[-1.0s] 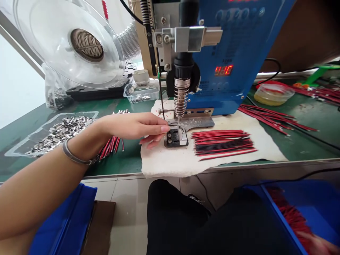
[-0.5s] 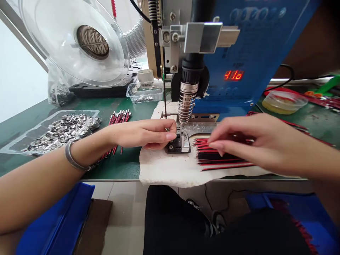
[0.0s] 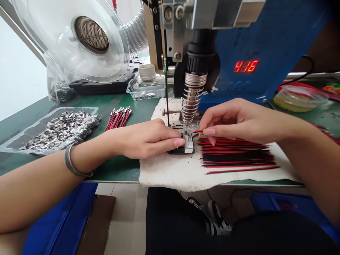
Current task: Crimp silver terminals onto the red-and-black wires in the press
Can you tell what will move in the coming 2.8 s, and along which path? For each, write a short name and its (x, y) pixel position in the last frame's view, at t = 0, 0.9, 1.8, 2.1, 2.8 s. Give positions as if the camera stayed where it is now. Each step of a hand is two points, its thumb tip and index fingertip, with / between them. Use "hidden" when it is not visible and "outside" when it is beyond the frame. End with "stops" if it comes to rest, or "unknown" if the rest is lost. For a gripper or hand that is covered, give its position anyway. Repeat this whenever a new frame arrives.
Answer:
left hand: (184, 144)/(163, 150) (185, 140)/(162, 152) (185, 131)/(174, 136) (187, 132)/(173, 137) (186, 132)/(171, 140)
right hand: (202, 136)/(203, 140) (196, 132)/(199, 139) stops

